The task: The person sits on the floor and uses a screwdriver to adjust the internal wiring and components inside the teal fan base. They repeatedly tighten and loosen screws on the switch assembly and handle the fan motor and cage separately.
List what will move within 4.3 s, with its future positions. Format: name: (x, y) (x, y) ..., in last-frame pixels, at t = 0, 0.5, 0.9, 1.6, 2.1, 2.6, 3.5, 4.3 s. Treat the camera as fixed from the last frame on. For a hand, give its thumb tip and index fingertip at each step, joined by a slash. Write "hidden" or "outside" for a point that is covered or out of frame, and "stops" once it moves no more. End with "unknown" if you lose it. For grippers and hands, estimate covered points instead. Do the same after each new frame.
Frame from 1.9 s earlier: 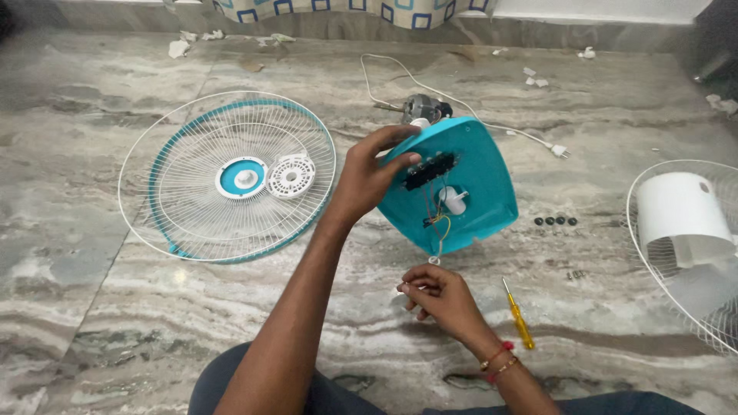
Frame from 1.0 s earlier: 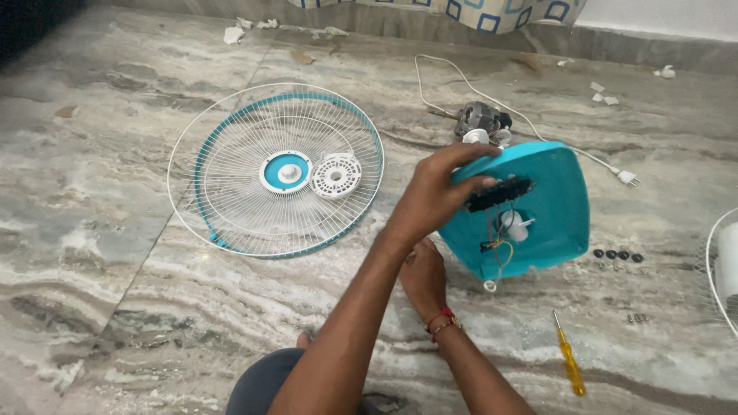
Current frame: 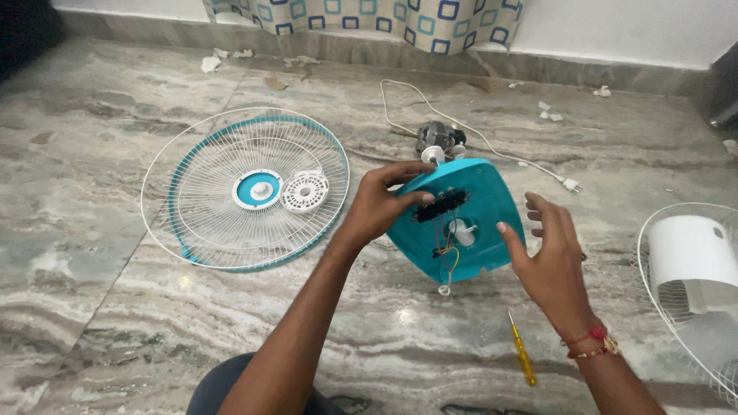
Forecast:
teal fan base with motor: (455, 219) (456, 226) (451, 229) stops
white wire fan grille with teal rim: (254, 189) (254, 189) (254, 189) (254, 189) (251, 185) (253, 179) (267, 144) (269, 145)
left hand: (431, 203)/(431, 168) (432, 222)/(436, 184) (374, 191)/(372, 178) (347, 244)/(340, 232) (282, 262)/(299, 237) (279, 254)/(300, 232) (274, 215)/(300, 188) (354, 258)/(355, 250)
right hand: (503, 224)/(527, 191) (515, 230)/(515, 208) (513, 231)/(516, 218) (511, 238)/(512, 225) (515, 237)/(517, 224) stops

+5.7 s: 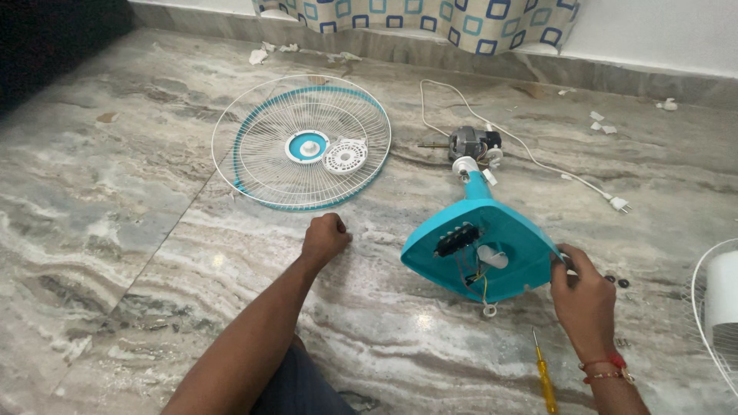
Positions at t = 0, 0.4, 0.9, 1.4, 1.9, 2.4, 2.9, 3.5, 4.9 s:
teal fan base with motor: (479, 244) (478, 247) (476, 242) (481, 240) (493, 238) (497, 214) (522, 202) (513, 201) (511, 202)
yellow screwdriver: (544, 376) (544, 376) (544, 376) (544, 376) (544, 376) (544, 376) (544, 376) (544, 376) (505, 246)
left hand: (349, 237)/(341, 232) (347, 221)/(335, 225) (394, 217)/(381, 194) (424, 242)/(425, 219) (462, 225)/(456, 206) (446, 179)/(448, 163) (450, 186)/(455, 146) (442, 175)/(442, 144) (445, 182)/(445, 147)
right hand: (555, 259)/(558, 246) (555, 262)/(557, 247) (547, 259)/(553, 247) (541, 276)/(572, 242) (546, 262)/(560, 246) (571, 240)/(574, 228) (603, 236)/(608, 226) (550, 358)/(565, 358) (494, 249)/(503, 234)

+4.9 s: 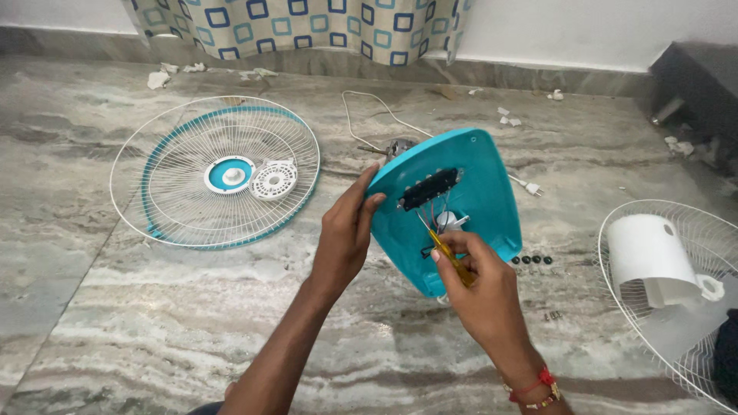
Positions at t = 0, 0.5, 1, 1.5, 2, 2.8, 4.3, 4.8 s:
yellow screwdriver: (447, 252) (449, 247) (444, 249) (428, 244) (429, 245) (421, 238) stops
right hand: (437, 256)/(443, 239) (439, 253)/(443, 235) (436, 252)/(440, 235) (422, 250)/(425, 237) (423, 249)/(426, 235) (415, 239)/(428, 254) (417, 235)/(407, 252) (413, 232)/(421, 244)

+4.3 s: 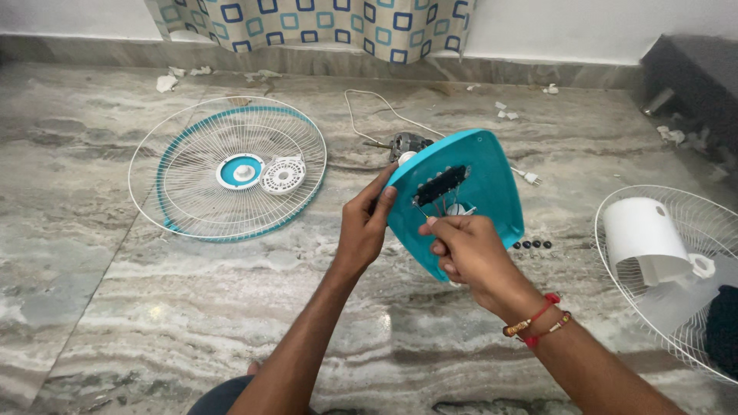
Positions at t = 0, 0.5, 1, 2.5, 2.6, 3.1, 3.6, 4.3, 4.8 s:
right hand: (431, 221)/(421, 237) (427, 219)/(434, 230) (431, 224)/(439, 230) (430, 222)/(440, 241) (430, 221)/(441, 236) (435, 234)/(450, 233) (431, 224)/(423, 243) (424, 223)/(429, 235) (427, 228)/(437, 231)

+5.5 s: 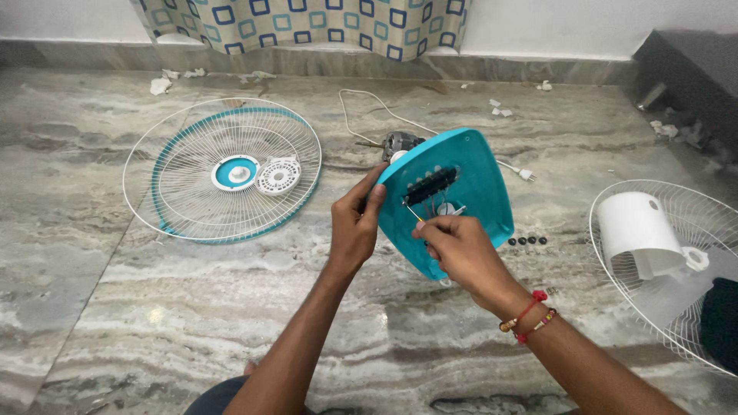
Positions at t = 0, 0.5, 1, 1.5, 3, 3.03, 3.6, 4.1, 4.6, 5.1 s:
right hand: (422, 226)/(413, 241) (425, 223)/(435, 233) (422, 225)/(435, 233) (425, 222)/(420, 239) (424, 242)/(429, 233) (424, 240)/(430, 234) (432, 224)/(427, 246) (431, 230)/(426, 247) (428, 225)/(424, 246) (426, 226)/(421, 246)

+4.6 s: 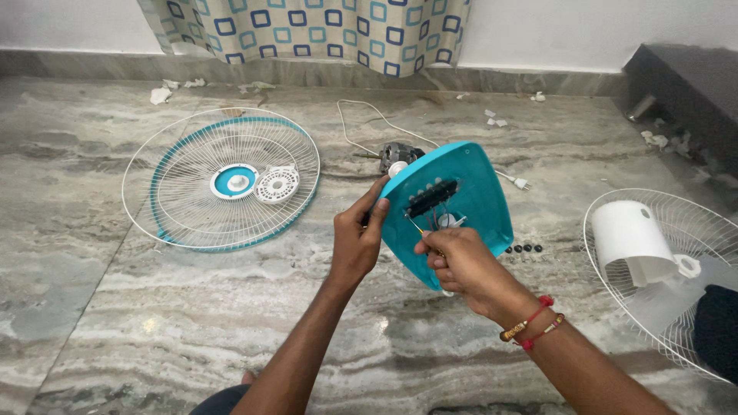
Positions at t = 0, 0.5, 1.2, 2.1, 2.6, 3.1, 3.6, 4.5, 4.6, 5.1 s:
right hand: (428, 233)/(424, 254) (426, 234)/(421, 254) (426, 245)/(437, 242) (424, 237)/(419, 254) (425, 239)/(422, 253) (433, 254)/(434, 246) (423, 244)/(424, 265) (425, 235)/(435, 246) (426, 238)/(436, 249) (428, 240)/(443, 250)

